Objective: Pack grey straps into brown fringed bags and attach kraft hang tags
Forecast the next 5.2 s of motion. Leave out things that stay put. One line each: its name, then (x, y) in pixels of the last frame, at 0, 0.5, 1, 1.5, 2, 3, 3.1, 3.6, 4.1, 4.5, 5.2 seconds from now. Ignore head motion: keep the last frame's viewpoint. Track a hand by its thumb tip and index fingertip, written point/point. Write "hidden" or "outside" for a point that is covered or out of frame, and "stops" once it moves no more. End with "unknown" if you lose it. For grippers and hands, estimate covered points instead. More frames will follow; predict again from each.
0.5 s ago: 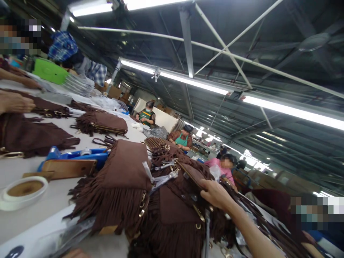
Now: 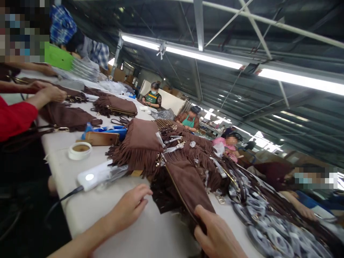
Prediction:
brown fringed bag: (187, 190) (175, 225) (168, 211) (181, 215) (187, 235) (195, 215) (191, 212) (162, 224) (156, 221) stops
left hand: (144, 198)/(153, 195) (150, 189)/(160, 179) (156, 184)/(156, 183) (159, 200)/(159, 201) outside (166, 227)/(164, 229) (160, 238)/(160, 240) outside outside outside outside
right hand: (202, 229)/(199, 228) (165, 254)/(158, 257) (166, 193)/(155, 179) (179, 183)/(172, 183) (179, 185)/(179, 184) (228, 207)/(221, 205) (224, 204)/(215, 200) outside outside outside outside

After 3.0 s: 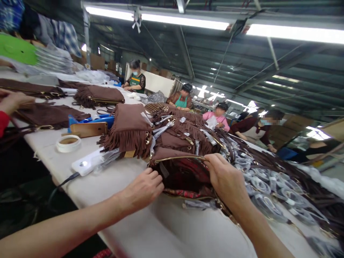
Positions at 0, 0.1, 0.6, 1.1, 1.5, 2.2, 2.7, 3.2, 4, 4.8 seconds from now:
brown fringed bag: (183, 176) (179, 173) (156, 188) (150, 188) stops
coiled grey strap: hidden hidden (272, 205) (272, 205) (272, 205) (272, 205) (272, 205) (272, 205) (272, 205) (268, 199)
left hand: (160, 189)/(158, 192) (156, 198)/(156, 200) (156, 217)/(163, 222) (190, 249)/(190, 247) outside outside outside outside/(257, 255) (223, 235)/(226, 244) (218, 232)/(228, 238)
right hand: (209, 162)/(204, 163) (205, 161)/(198, 160) (208, 207)/(201, 204) outside outside outside outside outside outside (272, 207)/(266, 204)

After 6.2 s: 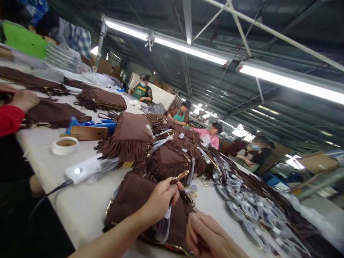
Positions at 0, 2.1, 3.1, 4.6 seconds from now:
brown fringed bag: (145, 208) (160, 215) stops
coiled grey strap: (164, 219) hidden outside outside
left hand: (179, 185)/(182, 188) (137, 223)/(140, 224) (138, 196)/(148, 195) (129, 205)/(135, 211)

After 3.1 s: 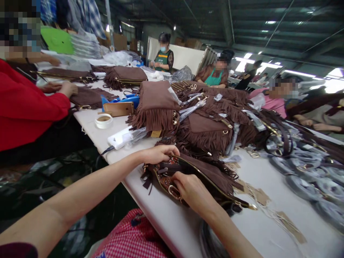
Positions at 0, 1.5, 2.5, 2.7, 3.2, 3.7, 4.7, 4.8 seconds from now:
brown fringed bag: (193, 179) (195, 179) (194, 178) (197, 178) (207, 180) (206, 171) (196, 167) (196, 167)
coiled grey strap: (211, 238) (209, 236) (207, 236) (208, 231) (193, 223) (196, 216) (191, 210) (191, 210)
left hand: (167, 161)/(178, 160) (161, 168)/(167, 173) (161, 169)/(164, 174) (166, 164)/(168, 168) (175, 156)/(178, 162) (180, 167)/(185, 169) (183, 168)/(180, 170) (184, 169)/(180, 170)
right hand: (178, 180)/(173, 184) (179, 184)/(181, 195) (173, 178)/(172, 186) (176, 171)/(172, 175) (175, 166)/(174, 170) (184, 164)/(179, 170) (184, 164)/(180, 165) (183, 165)/(180, 166)

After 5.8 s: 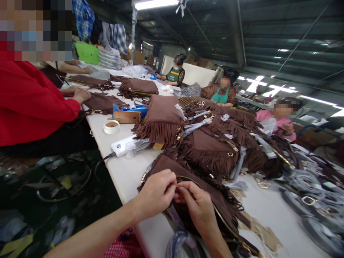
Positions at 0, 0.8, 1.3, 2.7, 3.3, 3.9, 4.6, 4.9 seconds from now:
brown fringed bag: (191, 190) (191, 190) (191, 190) (198, 210) (189, 203) (182, 196) (180, 198) (180, 203)
left hand: (172, 186)/(173, 193) (170, 186)/(173, 193) (171, 188)/(172, 196) (169, 180)/(174, 185) (156, 206)/(165, 204) outside/(195, 248) outside outside

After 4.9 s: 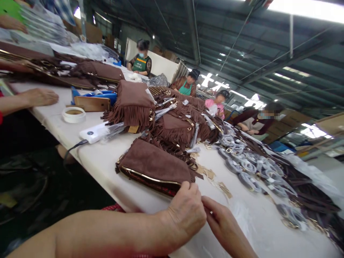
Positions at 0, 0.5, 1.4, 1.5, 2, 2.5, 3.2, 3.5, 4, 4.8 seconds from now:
kraft hang tag: hidden hidden hidden hidden (207, 168) (222, 162) (223, 153) (218, 162) (221, 158) (216, 195)
left hand: (198, 208)/(195, 208) (185, 198)/(188, 200) (153, 176)/(169, 165) (166, 186)/(182, 175) (168, 191)/(185, 180) (169, 191)/(185, 181) (205, 166)/(205, 165) (188, 164)/(187, 166) (188, 160)/(189, 164) (179, 170)/(178, 174)
right hand: (202, 205)/(197, 207) (208, 201)/(206, 205) (228, 186)/(225, 191) (227, 181)/(222, 185) (201, 165)/(202, 164) (225, 161)/(224, 155) (223, 151)/(218, 149) (218, 162)/(213, 162) (219, 162)/(214, 159) (210, 177)/(208, 185)

